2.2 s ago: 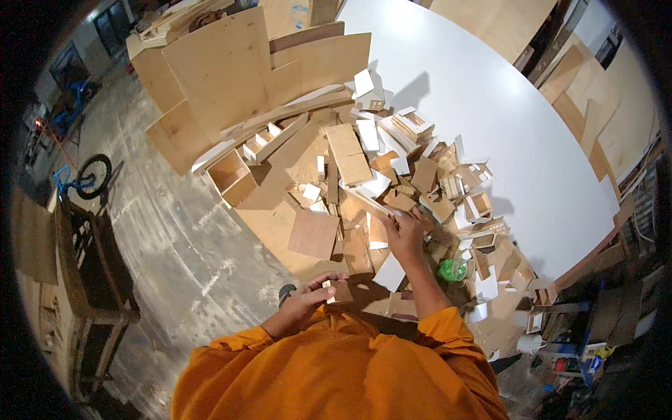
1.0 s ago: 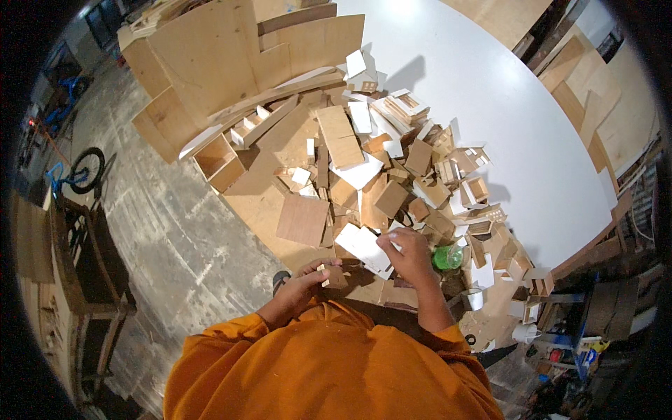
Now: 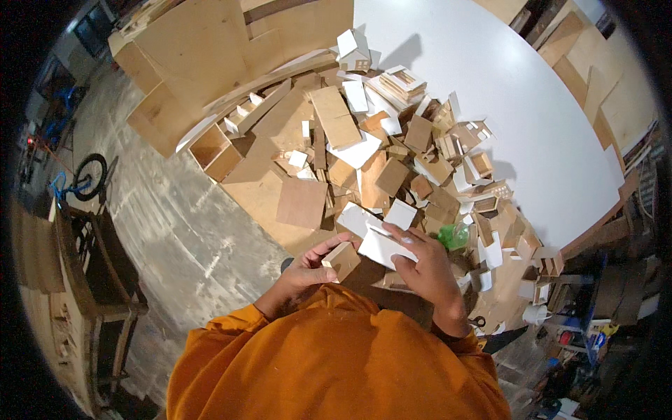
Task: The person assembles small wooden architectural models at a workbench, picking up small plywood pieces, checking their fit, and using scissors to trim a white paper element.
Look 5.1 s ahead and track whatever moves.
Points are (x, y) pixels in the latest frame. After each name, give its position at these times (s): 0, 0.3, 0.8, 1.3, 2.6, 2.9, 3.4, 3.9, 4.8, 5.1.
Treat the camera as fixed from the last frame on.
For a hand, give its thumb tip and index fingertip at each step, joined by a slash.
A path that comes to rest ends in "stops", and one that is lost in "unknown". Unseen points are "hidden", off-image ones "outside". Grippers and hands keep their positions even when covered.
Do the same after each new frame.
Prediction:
small plywood base block: (341, 261) (342, 263) (345, 268) (351, 271) (351, 272) (352, 265) (357, 264) (363, 265) (371, 274) (372, 273)
small white panel: (385, 249) (380, 258) (379, 261) (381, 257) (377, 253) (366, 238) (370, 236) (383, 236) (387, 251) (388, 250)
left hand: (335, 273)/(347, 235) (339, 282)/(347, 240) (337, 273)/(348, 249) (335, 251)/(365, 259) (339, 247)/(364, 261) (339, 240)/(367, 249) (337, 238)/(369, 248) (355, 276)/(367, 260) (368, 296)/(377, 270) (370, 296)/(378, 270)
right hand: (395, 257)/(388, 225) (387, 263)/(384, 238) (381, 258)/(381, 245) (390, 261)/(385, 247) (373, 271)/(376, 247) (362, 296)/(368, 238) (363, 288)/(368, 248) (372, 285)/(373, 254) (375, 294)/(378, 249) (376, 295)/(379, 248)

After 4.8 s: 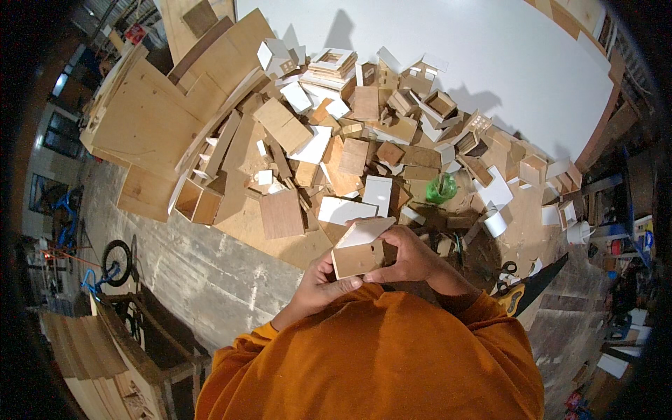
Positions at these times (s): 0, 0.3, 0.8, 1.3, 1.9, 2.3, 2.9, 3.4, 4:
left hand: (358, 282)/(361, 254) (359, 282)/(362, 254) (359, 276)/(361, 254) (359, 275)/(361, 251) (358, 275)/(361, 249) (359, 274)/(363, 252) (346, 269)/(353, 254) stops

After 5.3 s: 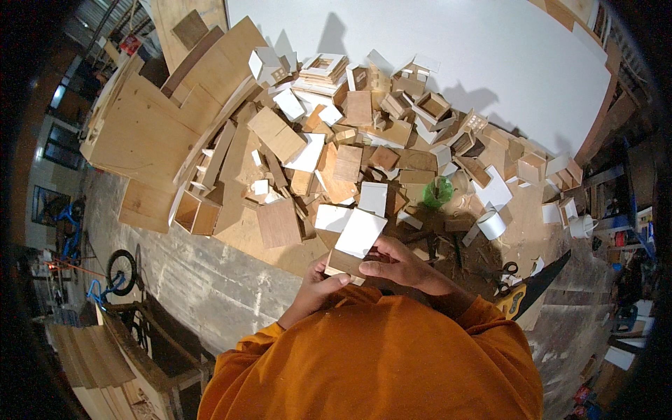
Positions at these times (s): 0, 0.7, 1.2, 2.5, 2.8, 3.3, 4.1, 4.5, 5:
small plywood base block: (345, 267) (296, 262) (297, 265) (311, 257) (300, 256) (283, 249) (265, 239) stops
small white panel: (360, 233) (301, 232) (305, 233) (321, 229) (305, 228) (280, 228) (259, 216) stops
left hand: (346, 277)/(353, 258) (286, 264)/(303, 254) (289, 267)/(306, 254) (303, 269)/(307, 245) (292, 267)/(304, 252) (278, 266)/(284, 237) (262, 248)/(268, 238) stops
right hand: (362, 267)/(353, 249) (383, 244)/(387, 243) (361, 260)/(356, 257) (316, 276)/(322, 249) (303, 274)/(314, 248) (304, 258)/(307, 238) (329, 217)/(329, 213) (343, 216)/(350, 200) (354, 214)/(361, 199)

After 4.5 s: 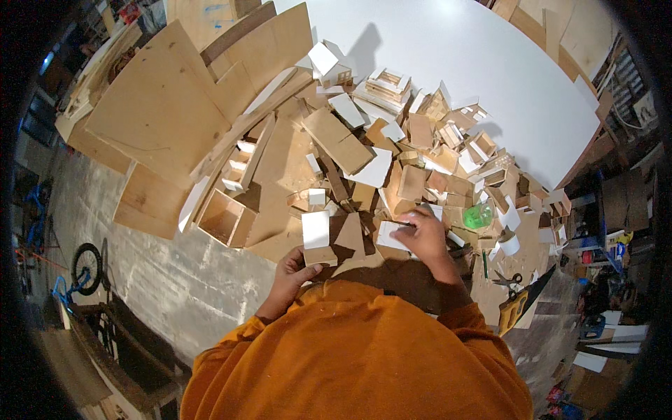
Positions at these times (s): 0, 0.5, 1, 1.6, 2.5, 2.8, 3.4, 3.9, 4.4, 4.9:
small plywood base block: (320, 256) (319, 256) (318, 256) (308, 259) (300, 252) (311, 252) (315, 253) (322, 259) stops
small white panel: (316, 229) (313, 229) (314, 229) (301, 230) (294, 224) (303, 223) (307, 225) (320, 229) stops
long white-faced board: (399, 236) (411, 234) (398, 209) (393, 218) stops
square reddish-brown plywood sheet: (345, 232) (345, 232) (345, 232) (338, 231) (383, 187) stops
small wooden strip: hidden hidden hidden hidden (333, 215) (347, 216) (345, 226) (328, 235) (326, 238) (324, 240)
left hand: (319, 266)/(318, 252) (317, 265)/(316, 253) (318, 265)/(317, 252) (305, 264)/(311, 251) (295, 257)/(305, 247) (309, 258)/(312, 248) (316, 261)/(315, 249) (321, 264)/(321, 253) (324, 266)/(323, 251) (327, 270)/(322, 244)
right hand: (396, 233)/(403, 217) (405, 230)/(410, 216) (404, 199)/(405, 189) (348, 259)/(338, 215) (345, 216)/(342, 204) (354, 220)/(352, 207) (355, 233)/(353, 219) (334, 242)/(332, 228) (333, 245)/(331, 235) (337, 248)/(330, 239)

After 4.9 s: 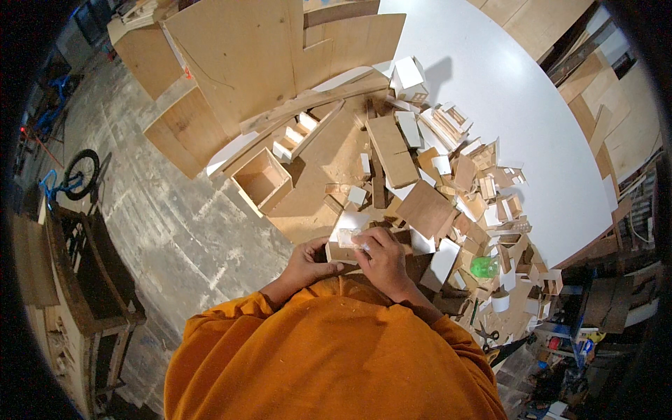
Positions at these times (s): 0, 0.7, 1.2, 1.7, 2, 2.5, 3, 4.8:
small wooden strip: (351, 238) (348, 237) (407, 220) hidden hidden hidden hidden hidden
long tan plywood board: (392, 151) (392, 151) (392, 151) (382, 154) (369, 144) stops
square white board: (401, 190) (401, 190) (401, 190) (401, 190) (401, 190) (390, 201) (444, 208) hidden
right hand: (359, 250)/(358, 239) (359, 249)/(357, 239) (404, 223)/(408, 213) (378, 186)/(397, 164) (349, 195)/(363, 161) (402, 202)/(410, 184) (460, 200)/(460, 200) (422, 196)/(418, 176)

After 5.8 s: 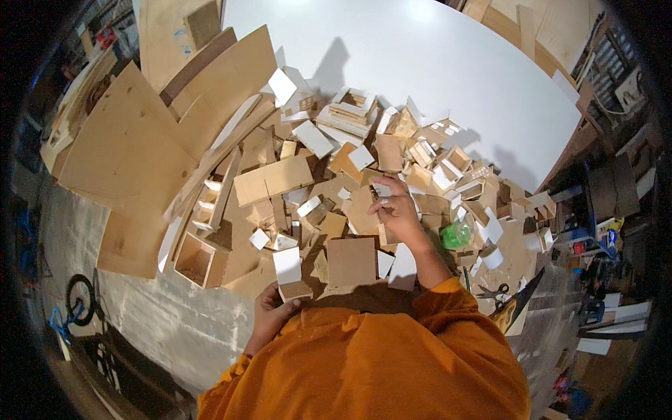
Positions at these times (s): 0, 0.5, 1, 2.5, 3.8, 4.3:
small plywood base block: (295, 291) (294, 290) (306, 278) hidden (302, 272) (302, 272)
small white panel: (288, 266) (287, 264) (304, 252) (310, 236) stops
narrow tan plywood piece: (375, 196) (379, 204) (371, 201) (331, 276) (368, 312) (385, 320)
left hand: (298, 302)/(294, 282) (296, 301)/(292, 283) (306, 287)/(304, 271) (325, 278)/(320, 243) (374, 302)/(381, 280) (383, 309)/(391, 295)
right hand: (383, 210)/(372, 211) (376, 216)/(385, 197) (376, 220)/(372, 209) (355, 275)/(336, 293) (429, 297)/(425, 272) (427, 313)/(437, 277)

